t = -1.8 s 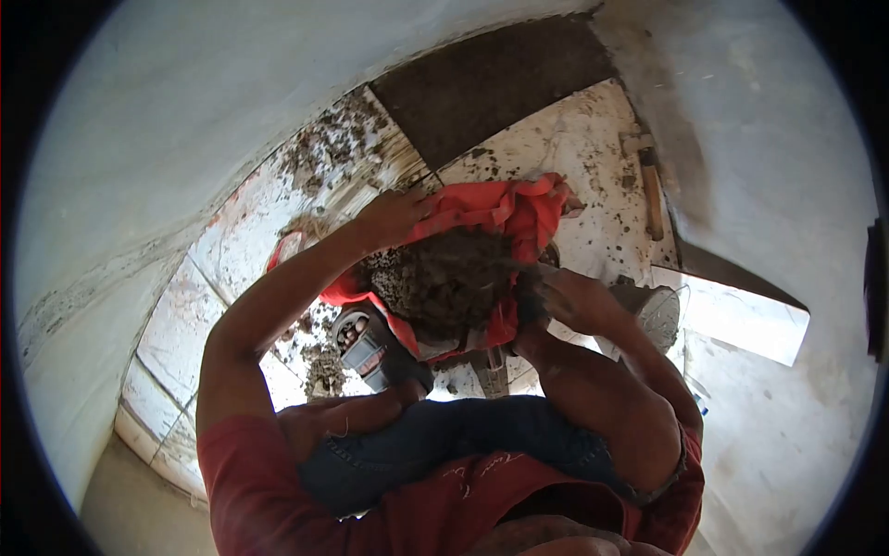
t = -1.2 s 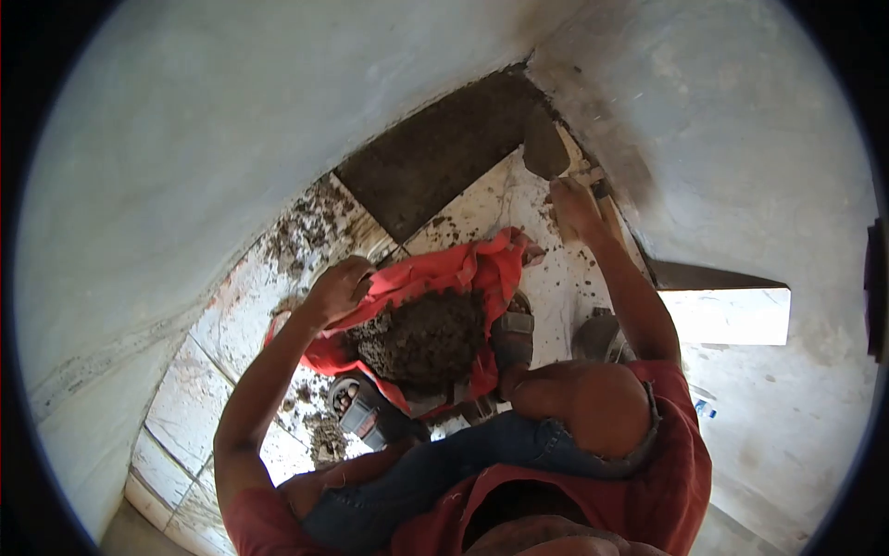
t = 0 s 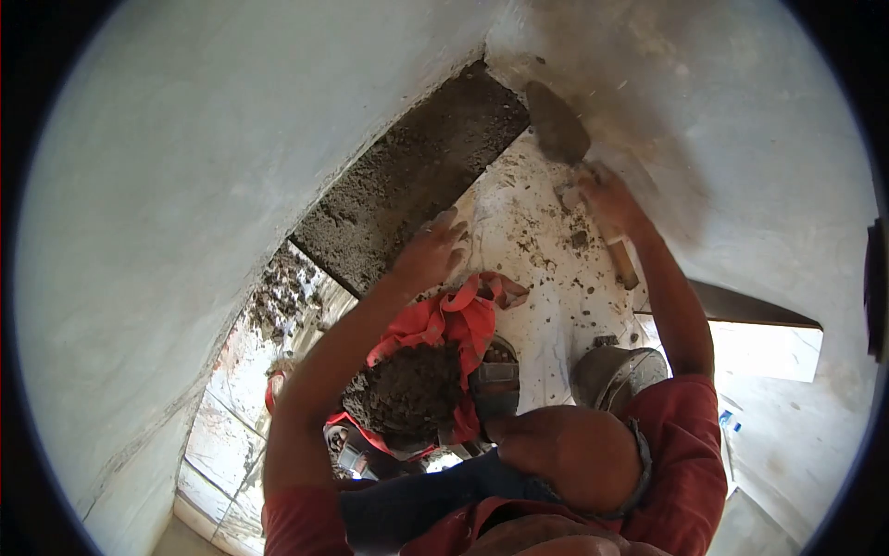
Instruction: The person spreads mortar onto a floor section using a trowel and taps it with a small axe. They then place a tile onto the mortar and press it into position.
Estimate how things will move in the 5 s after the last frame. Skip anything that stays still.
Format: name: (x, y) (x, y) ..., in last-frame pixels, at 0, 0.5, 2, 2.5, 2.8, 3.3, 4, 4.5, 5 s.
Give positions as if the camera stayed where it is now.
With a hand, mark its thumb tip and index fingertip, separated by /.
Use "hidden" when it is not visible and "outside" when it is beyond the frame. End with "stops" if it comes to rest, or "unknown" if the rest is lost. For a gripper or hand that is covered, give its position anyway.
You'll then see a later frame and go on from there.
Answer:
trowel with wooden handle: (561, 132) (547, 170) (502, 114) (528, 142) (456, 136) (421, 169) (452, 144) (476, 139) (479, 125)
left hand: (458, 249)/(459, 222) (443, 297)/(451, 269) unknown
right hand: (580, 177)/(582, 166) (543, 186)/(534, 191) (506, 116)/(503, 131) (540, 153)/(542, 167) (472, 144)/(473, 158) (448, 180)/(459, 199) (472, 152)/(479, 175) (493, 169)/(496, 178) (499, 141)/(506, 150)

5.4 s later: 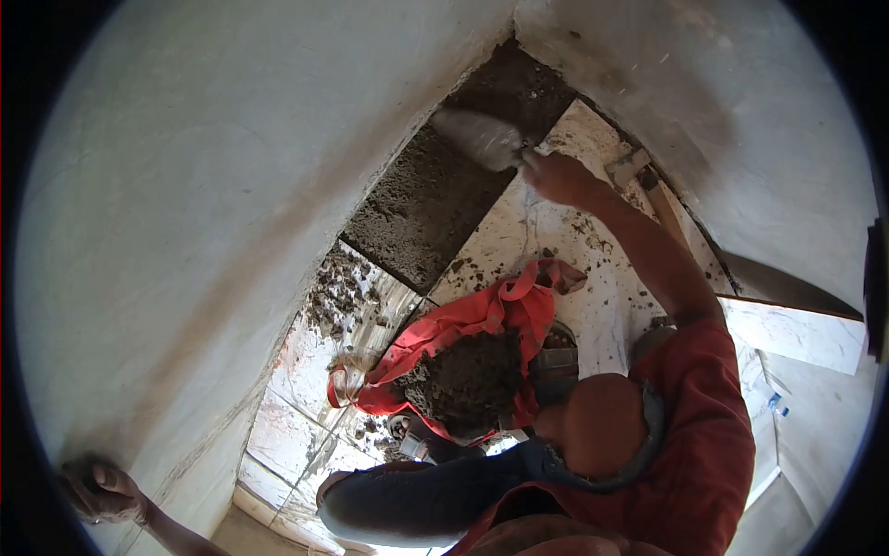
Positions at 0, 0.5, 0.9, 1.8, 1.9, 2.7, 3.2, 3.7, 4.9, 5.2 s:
trowel with wooden handle: (490, 142) (491, 145) (509, 122) (523, 111) (543, 83) (530, 85) (482, 124) (523, 88) (498, 125) (546, 83)
right hand: (529, 162)/(534, 160) (537, 166)/(537, 155) (557, 147)/(558, 139) (567, 139)/(562, 125) (580, 119)/(577, 105) (567, 114)/(564, 106) (526, 142)/(530, 140) (557, 115)/(559, 112) (550, 145)/(549, 135) (582, 112)/(579, 103)

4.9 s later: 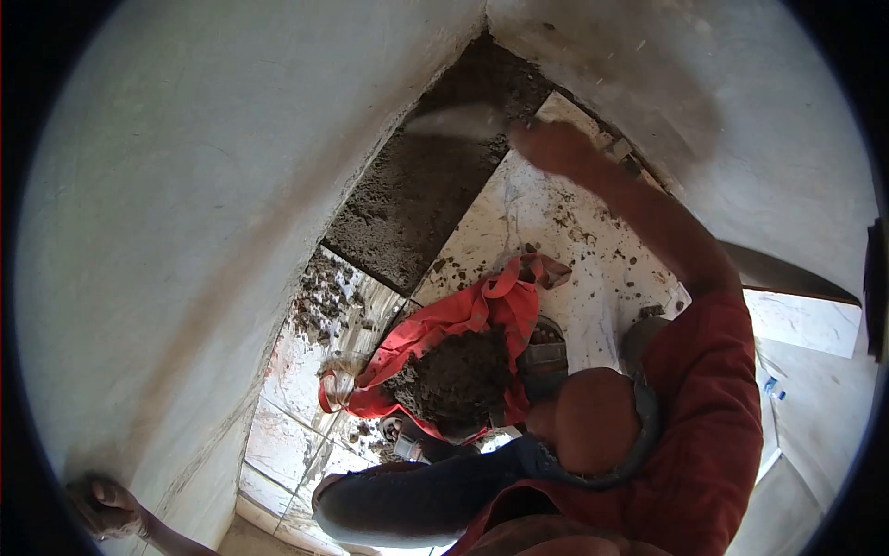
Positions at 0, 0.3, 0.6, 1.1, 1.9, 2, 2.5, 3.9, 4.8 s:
trowel with wooden handle: (469, 122) (518, 76) (481, 117) (502, 74) (512, 73) (512, 77) (494, 68) (602, 262) (602, 262)
small axe with wooden handle: (638, 172) (638, 172) (638, 172) (638, 172) (638, 172) (638, 172) (638, 172) (624, 142) (492, 138)
right hand: (526, 139)/(525, 129) (559, 104)/(556, 96) (537, 124)/(535, 114) (549, 95)/(548, 90) (544, 103)/(551, 98) (543, 104)/(550, 97) (538, 85)/(541, 86) (626, 150)/(639, 131) (488, 146)/(496, 135)

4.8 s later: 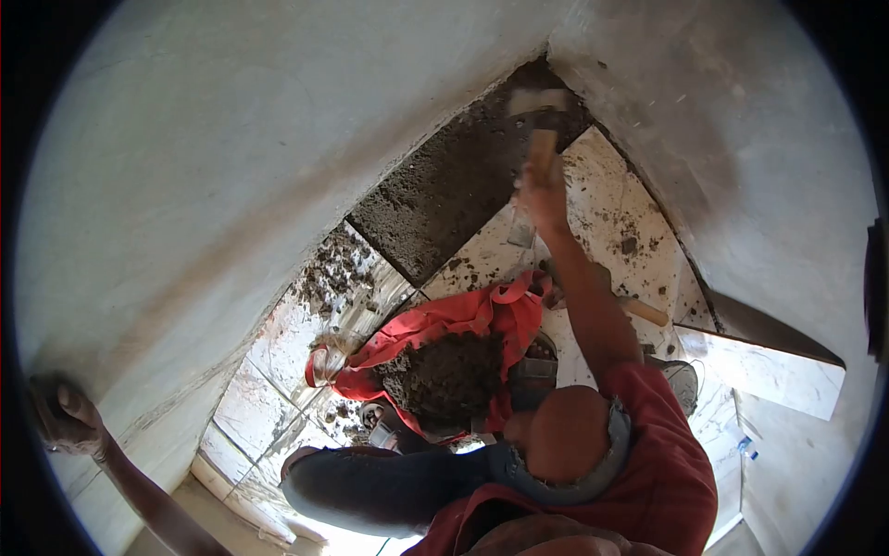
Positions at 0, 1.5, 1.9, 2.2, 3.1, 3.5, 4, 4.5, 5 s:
small axe with wooden handle: (540, 150) (528, 140) (535, 137) (595, 129) (545, 134) (539, 140) (555, 130) (572, 141) (547, 123)
right hand: (528, 161)/(536, 152) (537, 139)/(537, 135) (541, 136)/(543, 135) (555, 139)/(566, 137) (551, 133)/(557, 131) (540, 142)/(547, 141) (544, 136)/(548, 132) (547, 148)/(558, 147) (519, 134)/(538, 128)

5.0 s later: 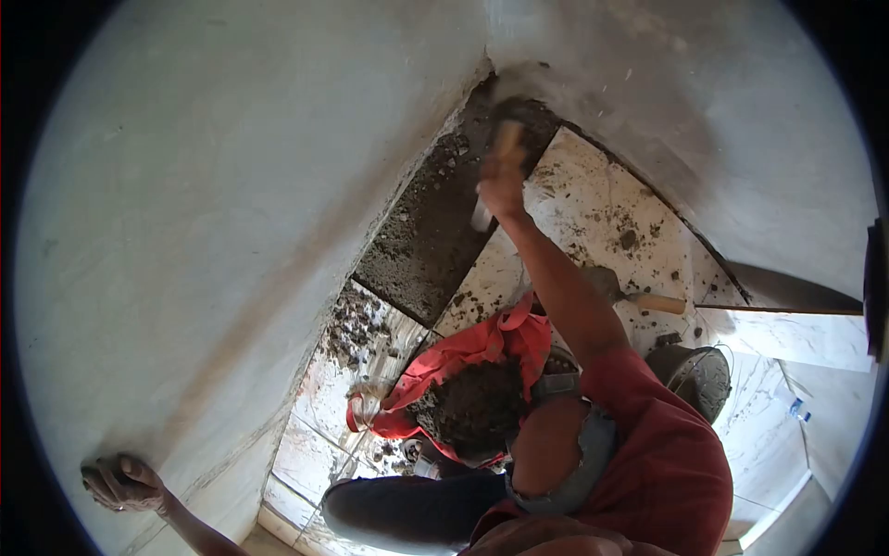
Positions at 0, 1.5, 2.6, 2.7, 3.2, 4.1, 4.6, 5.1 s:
small axe with wooden handle: (507, 143) (526, 151) (521, 160) (554, 154) (509, 163) (505, 155) (480, 172) (482, 170)
right hand: (485, 161)/(503, 148) (485, 168)/(497, 163) (500, 177)/(508, 169) (498, 171)/(506, 164) (482, 184)/(495, 170) (497, 170)/(505, 162) (478, 188)/(489, 173) (476, 195)/(485, 188)

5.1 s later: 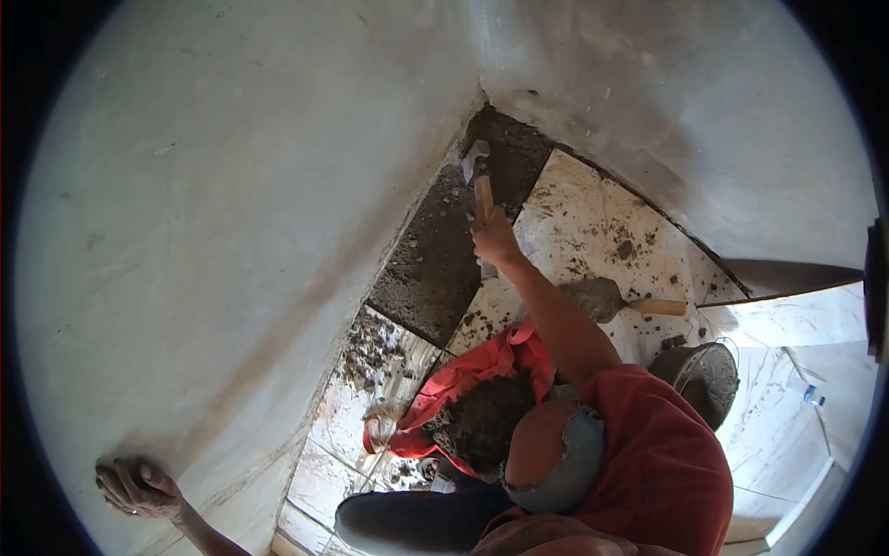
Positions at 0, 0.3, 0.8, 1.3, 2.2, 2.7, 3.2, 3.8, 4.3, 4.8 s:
small axe with wooden handle: (483, 195) (571, 162) (528, 170) (490, 186) (487, 193) (478, 195) (481, 194) (525, 172) (568, 181) (583, 181)
right hand: (479, 219)/(487, 211) (506, 187)/(520, 172) (488, 198)/(499, 185) (484, 202)/(497, 189) (478, 210)/(483, 206) (474, 215)/(477, 216) (467, 228)/(468, 228) (490, 213)/(494, 214) (504, 194)/(508, 194) (497, 192)/(503, 190)

